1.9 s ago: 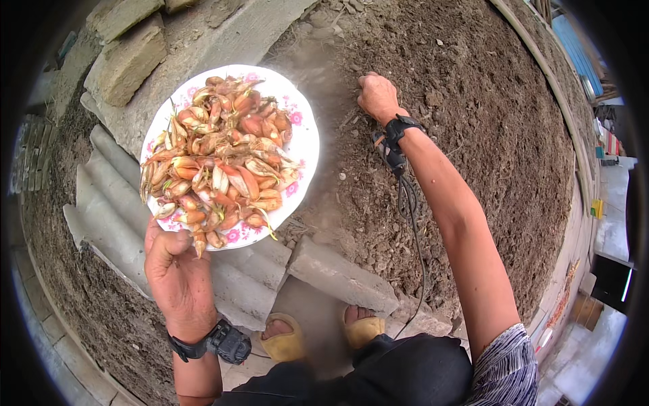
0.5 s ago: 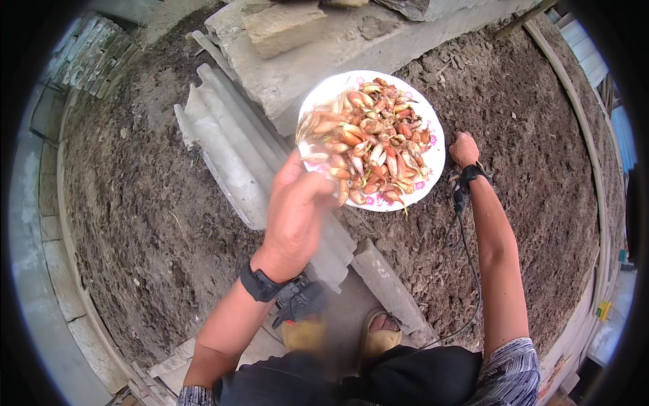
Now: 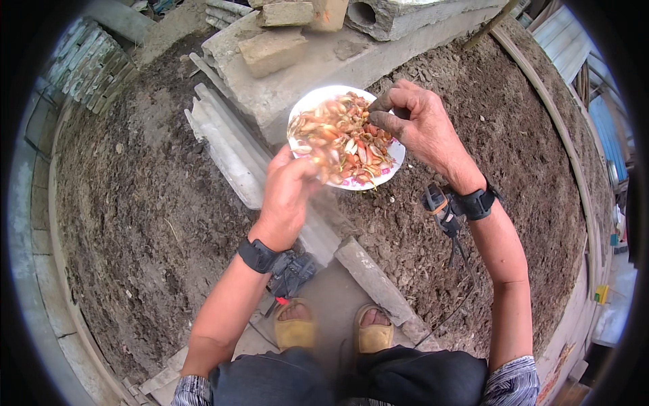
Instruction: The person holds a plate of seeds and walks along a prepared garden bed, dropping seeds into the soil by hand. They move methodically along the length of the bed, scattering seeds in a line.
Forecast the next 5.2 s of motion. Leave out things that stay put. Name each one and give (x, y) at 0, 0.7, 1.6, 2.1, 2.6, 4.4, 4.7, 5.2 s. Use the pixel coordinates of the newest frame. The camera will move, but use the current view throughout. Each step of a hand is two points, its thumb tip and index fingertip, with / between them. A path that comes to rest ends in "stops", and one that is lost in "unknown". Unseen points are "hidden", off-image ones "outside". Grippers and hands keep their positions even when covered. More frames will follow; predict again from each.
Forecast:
white floral plate of shallot bulbs: (346, 138) (347, 138) (330, 159) (319, 170) (326, 170) (351, 134) (350, 134) (361, 143)
left hand: (315, 165)/(322, 135) (310, 171)/(318, 138) (275, 193)/(277, 175) (263, 206)/(269, 191) (272, 204)/(271, 186) (289, 154)/(298, 129) (291, 155)/(299, 130) (301, 167)/(308, 139)
right hand: (378, 120)/(376, 110) (404, 92)/(390, 86) (458, 123)/(461, 124) (452, 124)/(456, 124) (451, 126)/(452, 127) (417, 235)/(422, 227) (383, 224)/(387, 214) (395, 190)/(402, 176)

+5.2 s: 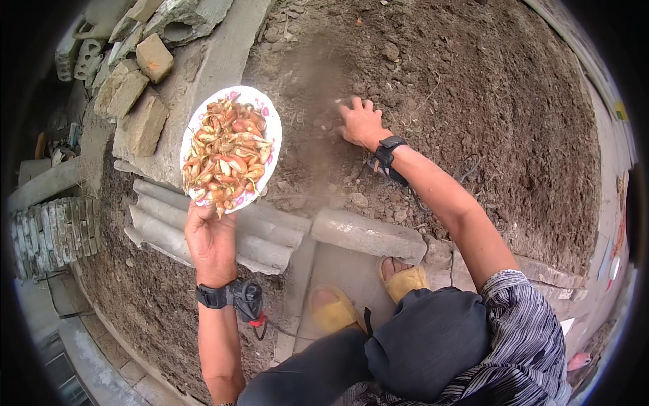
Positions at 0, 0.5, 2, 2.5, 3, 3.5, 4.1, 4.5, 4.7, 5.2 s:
white floral plate of shallot bulbs: (231, 149) (305, 129) (348, 120) stops
left hand: (209, 206)/(205, 175) (264, 174)/(266, 143) (264, 131)/(263, 129) outside (207, 36)/(216, 14) outside (204, 0)/outside stops
right hand: (338, 132)/(337, 114) (359, 105)/(356, 102) (378, 77)/(372, 70) (372, 76)/(368, 70) (375, 87)/(372, 79) (382, 89)/(373, 81) (360, 42)/(355, 37) (358, 36)/(359, 28) (357, 45)/(353, 39) (373, 6)/(379, 7)

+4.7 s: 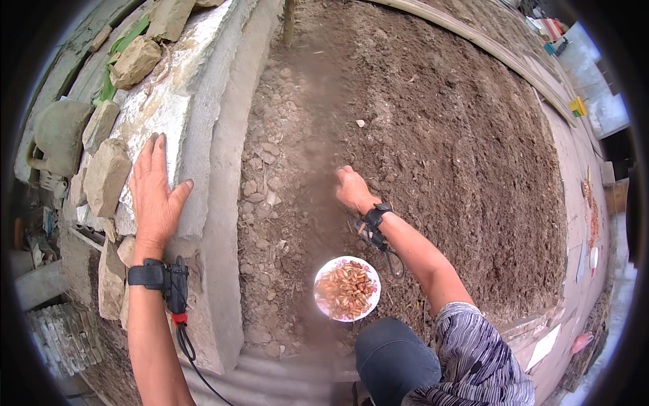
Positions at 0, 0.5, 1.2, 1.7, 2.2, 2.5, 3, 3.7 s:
small reddish shallot bulb: hidden hidden hidden hidden (355, 259) (349, 221) hidden hidden
left hand: (181, 186)/(160, 137) (186, 191)/(162, 139) (175, 171)/(156, 130) unknown
right hand: (342, 186)/(336, 177) (348, 112)/(353, 109) (373, 204)/(371, 200) (356, 267)/(353, 265) (360, 251)/(357, 248) (355, 219)/(348, 212) (353, 122)/(352, 119) (342, 113)/(341, 112)

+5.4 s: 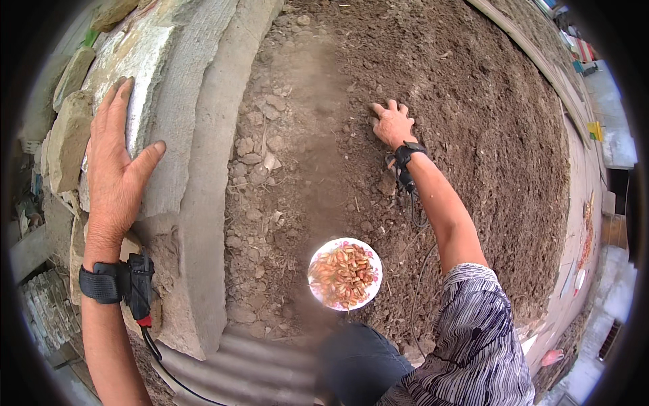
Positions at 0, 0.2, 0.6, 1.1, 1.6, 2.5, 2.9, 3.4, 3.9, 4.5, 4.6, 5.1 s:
white floral plate of shallot bulbs: (345, 274) (345, 274) (345, 274) (345, 274) (345, 274) (344, 251) (345, 244) (359, 248) outside outside outside outside
left hand: (152, 146)/(129, 80) (147, 132)/(125, 78) unknown
right hand: (378, 123)/(374, 108) (408, 182)/(401, 170) (431, 307)/(430, 302) (427, 314)/(426, 305) (453, 323)/(458, 317) (401, 322)/(406, 322) (402, 322)/(409, 323) (398, 318)/(401, 318) (385, 310)/(389, 309) (389, 308)/(393, 307) (390, 308)/(394, 306) (399, 310)/(403, 307)

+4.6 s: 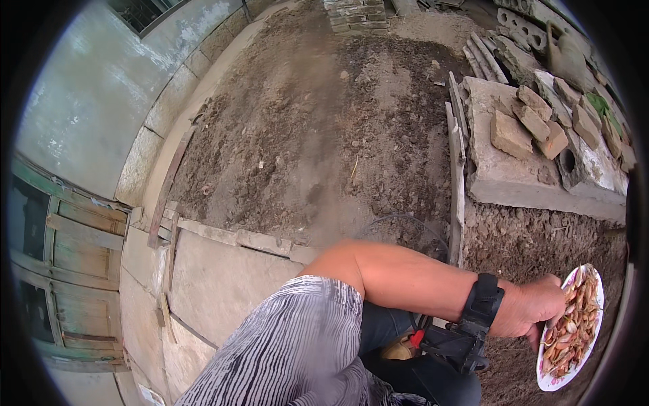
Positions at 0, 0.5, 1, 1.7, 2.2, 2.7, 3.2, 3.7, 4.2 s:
white floral plate of shallot bulbs: (570, 327) (568, 332) (563, 312) (553, 299) (488, 250) (72, 199) hidden hidden hidden
left hand: (555, 323)/(565, 308) (555, 317)/(556, 311) (547, 305)/(561, 299) (528, 289)/(534, 274) (413, 234)/(444, 220) (42, 238)/(96, 191) (26, 174)/(81, 111) (80, 76)/(154, 42) unknown
right hand: (450, 344)/(447, 348) (453, 351)/(451, 355) (453, 356)/(449, 359) (447, 373)/(443, 376) (436, 394)/(434, 396) outside outside outside outside

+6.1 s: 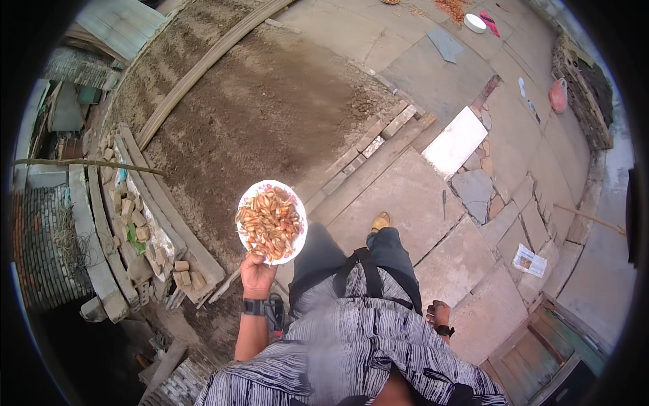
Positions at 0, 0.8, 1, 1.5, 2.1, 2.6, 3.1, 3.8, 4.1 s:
white floral plate of shallot bulbs: (271, 221) (329, 147) (331, 122) (361, 96) (419, 61) (411, 38) (378, 12) (366, 30) (374, 31)
left hand: (262, 260)/(262, 232) (320, 174)/(315, 157) (323, 146)/(315, 133) (373, 114)/(352, 109) (439, 74)/(420, 71) (417, 48)/(399, 45) (388, 22)/(372, 22) (382, 34)/(373, 39) (391, 35)/(384, 40)
right hand: (435, 302)/(432, 301) (480, 238)/(476, 238) (480, 229)/(476, 231) (499, 157)/(497, 160) (503, 98)/(502, 101) (490, 61)/(489, 62) (436, 7)/(437, 10) (323, 36)/(324, 38) (310, 66)/(309, 68)

